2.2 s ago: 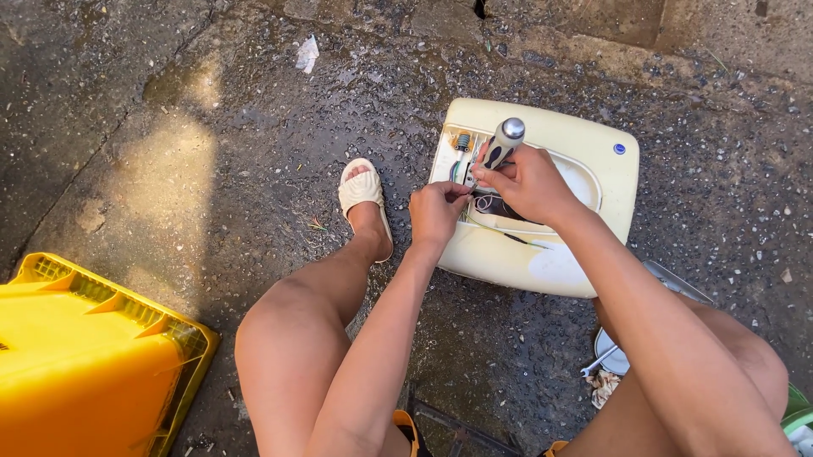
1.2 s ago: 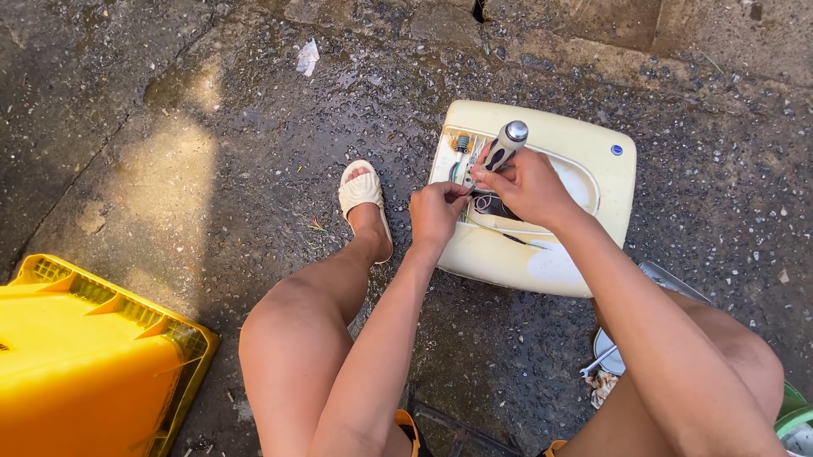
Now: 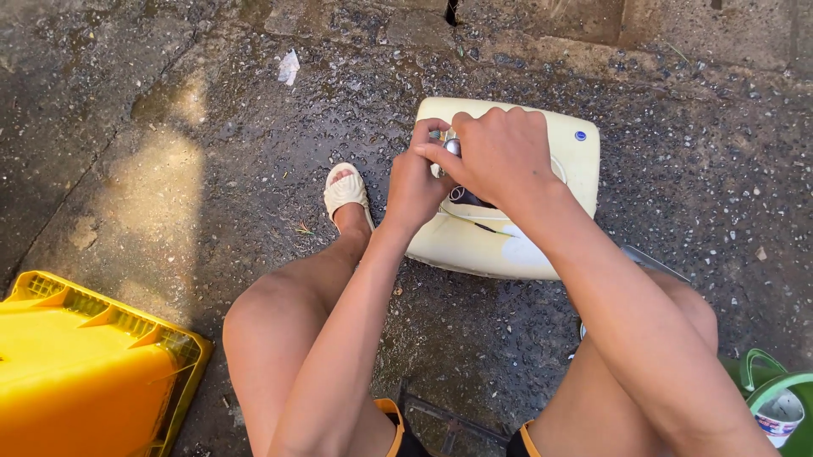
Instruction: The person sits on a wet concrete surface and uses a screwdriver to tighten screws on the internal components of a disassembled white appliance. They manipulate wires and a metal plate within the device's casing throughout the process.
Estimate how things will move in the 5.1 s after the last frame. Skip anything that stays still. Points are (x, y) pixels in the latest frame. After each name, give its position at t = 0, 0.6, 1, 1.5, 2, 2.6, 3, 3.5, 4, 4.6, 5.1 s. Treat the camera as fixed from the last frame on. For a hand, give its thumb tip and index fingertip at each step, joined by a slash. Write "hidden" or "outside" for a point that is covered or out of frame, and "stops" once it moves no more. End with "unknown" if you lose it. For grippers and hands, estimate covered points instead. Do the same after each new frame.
left hand: (460, 174)/(447, 136) (448, 177)/(437, 132) (457, 188)/(451, 132) (455, 176)/(453, 125) (454, 174)/(446, 122) (458, 174)/(447, 116) (455, 175)/(449, 120) (456, 180)/(449, 120) (455, 176)/(445, 125) (439, 170)/(439, 160) (437, 170)/(435, 161)
right hand: (424, 151)/(472, 147) (445, 160)/(445, 150) (443, 156)/(467, 156) (447, 166)/(464, 154) (445, 160)/(458, 146) (448, 162)/(465, 146) (449, 164)/(459, 145) (455, 167)/(469, 148) (450, 168)/(456, 154) (464, 167)/(463, 159) (465, 164)/(461, 150)

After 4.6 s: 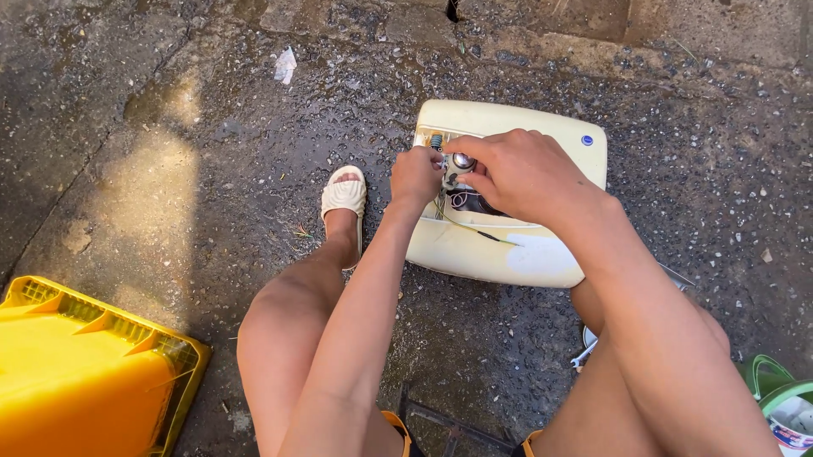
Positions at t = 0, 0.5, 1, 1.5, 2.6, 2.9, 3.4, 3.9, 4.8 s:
left hand: (440, 174)/(441, 163) (438, 174)/(437, 165) (428, 175)/(427, 170) (426, 162)/(423, 164) (428, 167)/(426, 173) (424, 167)/(422, 176) (432, 172)/(429, 177) (433, 170)/(433, 176) (459, 171)/(454, 153)
right hand: (470, 177)/(469, 167) (470, 172)/(467, 158) (455, 174)/(475, 153) (448, 153)/(460, 156) (423, 168)/(438, 169) (427, 163)/(441, 164) (459, 172)/(467, 164) (448, 170)/(451, 165) (495, 184)/(504, 155)

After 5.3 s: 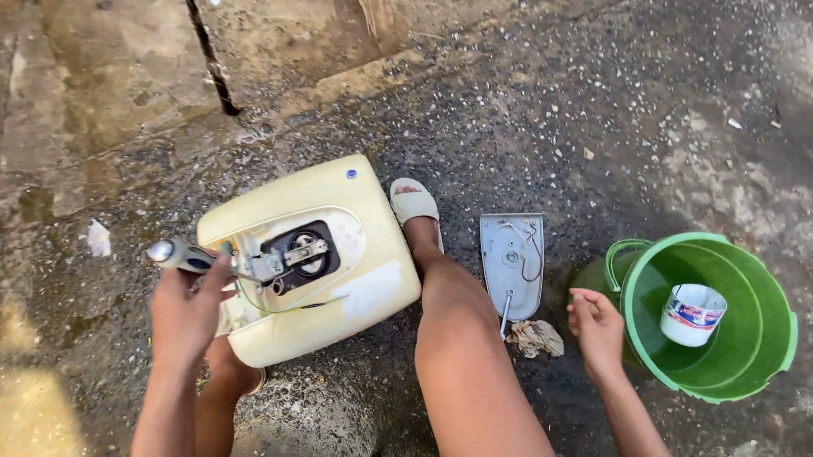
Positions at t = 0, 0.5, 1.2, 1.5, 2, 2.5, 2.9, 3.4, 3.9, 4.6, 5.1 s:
gray and navy screwdriver: (197, 260) (179, 271) (101, 234) (141, 242) (140, 241) (142, 241) (133, 244) (134, 247) (145, 258) (65, 253) (204, 229)
small metal screw: hidden hidden hidden hidden (237, 173) (244, 162) (254, 148) (273, 147) (269, 155) (190, 176) hidden
left hand: (223, 261)/(220, 257) (197, 267)/(198, 262) (107, 225)/(112, 218) (103, 234)/(157, 224) (91, 240)/(149, 232) (97, 243)/(148, 230) (112, 244)/(129, 234) (134, 241)/(137, 231) (163, 240)/(153, 238) (90, 231)/(85, 223) (225, 235)/(217, 236)
right hand: (575, 295)/(570, 289) (492, 265)/(494, 267) (510, 210)/(508, 203) (315, 144)/(315, 130) (243, 165)/(241, 159) (248, 159)/(245, 153) (260, 151)/(255, 144) (281, 145)/(273, 140) (277, 152)/(268, 148) (255, 164)/(262, 148) (236, 168)/(253, 139)

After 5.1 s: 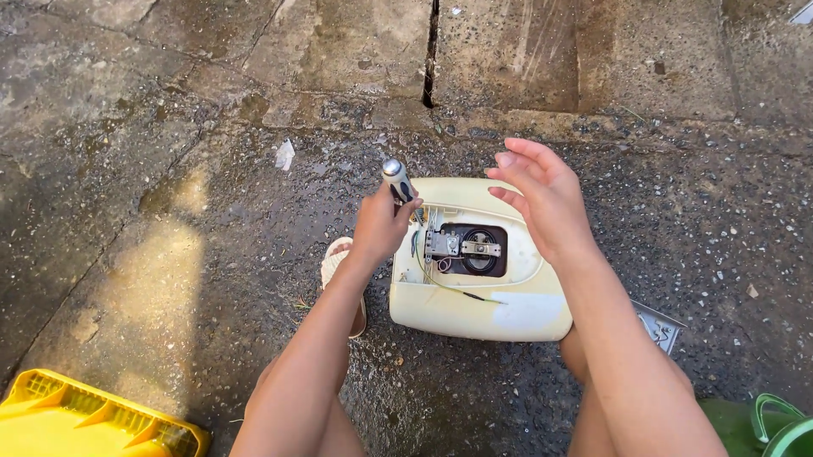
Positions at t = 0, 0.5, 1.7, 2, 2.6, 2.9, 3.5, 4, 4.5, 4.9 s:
gray and navy screwdriver: (401, 187) (418, 194) (429, 191) (430, 193) (430, 195) (429, 191) (427, 195) (427, 200) (425, 199) (434, 202)
left hand: (415, 199)/(406, 196) (428, 208)/(419, 202) (437, 210)/(429, 177) (438, 213)/(426, 177) (439, 212)/(428, 178) (437, 211)/(427, 177) (439, 214)/(426, 174) stops
right hand: (501, 160)/(508, 142) (493, 163)/(499, 146) (426, 191)/(441, 183) (429, 192)/(446, 186) (426, 196)/(437, 185) (424, 197)/(442, 180) (426, 203)/(430, 183) (424, 212)/(432, 195) (425, 215)/(430, 197) (429, 212)/(433, 188)

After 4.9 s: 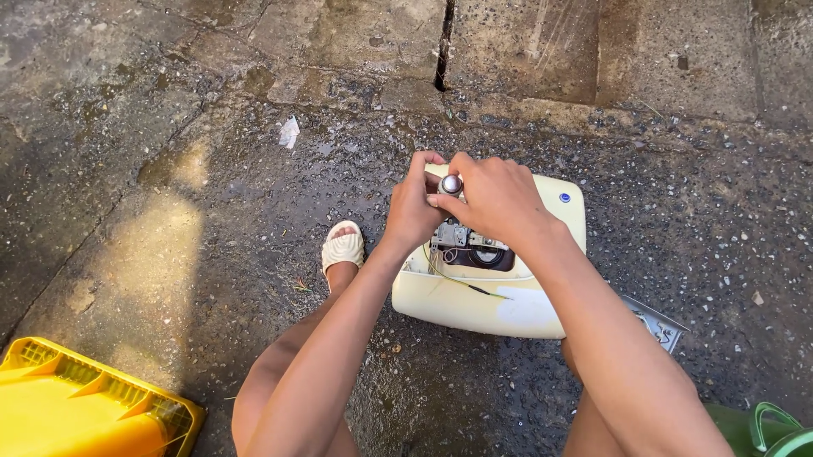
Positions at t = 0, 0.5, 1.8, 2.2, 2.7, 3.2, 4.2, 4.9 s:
gray and navy screwdriver: (450, 189) (451, 188) (447, 191) (451, 183) (441, 186) (448, 181) (442, 179) (425, 171)
left hand: (451, 207)/(444, 165) (451, 208)/(443, 166) (450, 209)/(442, 177) (447, 216)/(436, 171) (445, 213)/(444, 191) (437, 213)/(435, 185) (438, 207)/(438, 193) (427, 196)/(426, 183)
right hand: (444, 199)/(450, 175) (443, 202)/(451, 178) (435, 194)/(457, 189) (442, 189)/(463, 183) (444, 195)/(443, 180) (445, 185)/(451, 172) (437, 185)/(455, 176) (425, 198)/(444, 161)

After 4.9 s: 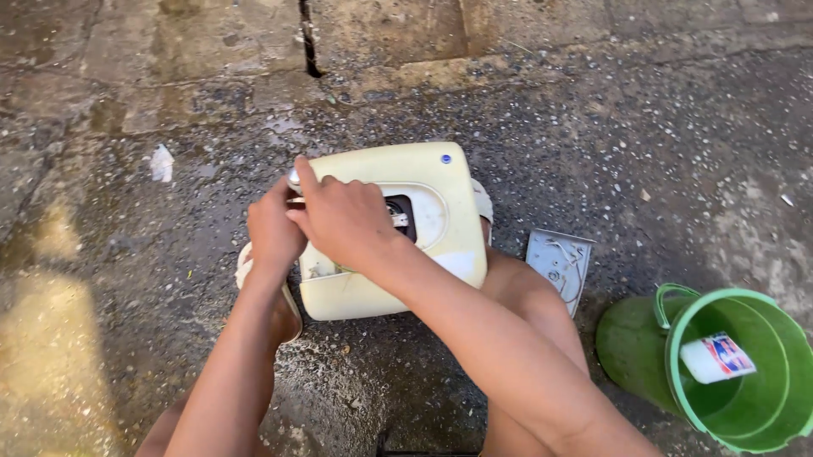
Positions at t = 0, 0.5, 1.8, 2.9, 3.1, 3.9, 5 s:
gray and navy screwdriver: (295, 182) hidden (311, 194) (304, 197) (304, 194) (308, 197) (299, 198)
left hand: (311, 205)/(306, 191) (321, 206)/(306, 183) (329, 210)/(317, 202) (319, 210)/(311, 199) (325, 211)/(311, 195) (317, 210)/(309, 205) (325, 213)/(310, 204)
right hand: (299, 211)/(308, 166) (290, 187)/(295, 193) (307, 204)/(290, 177) (302, 206)/(283, 187) (300, 205)/(287, 184) (295, 210)/(284, 187) (295, 210)/(279, 184)

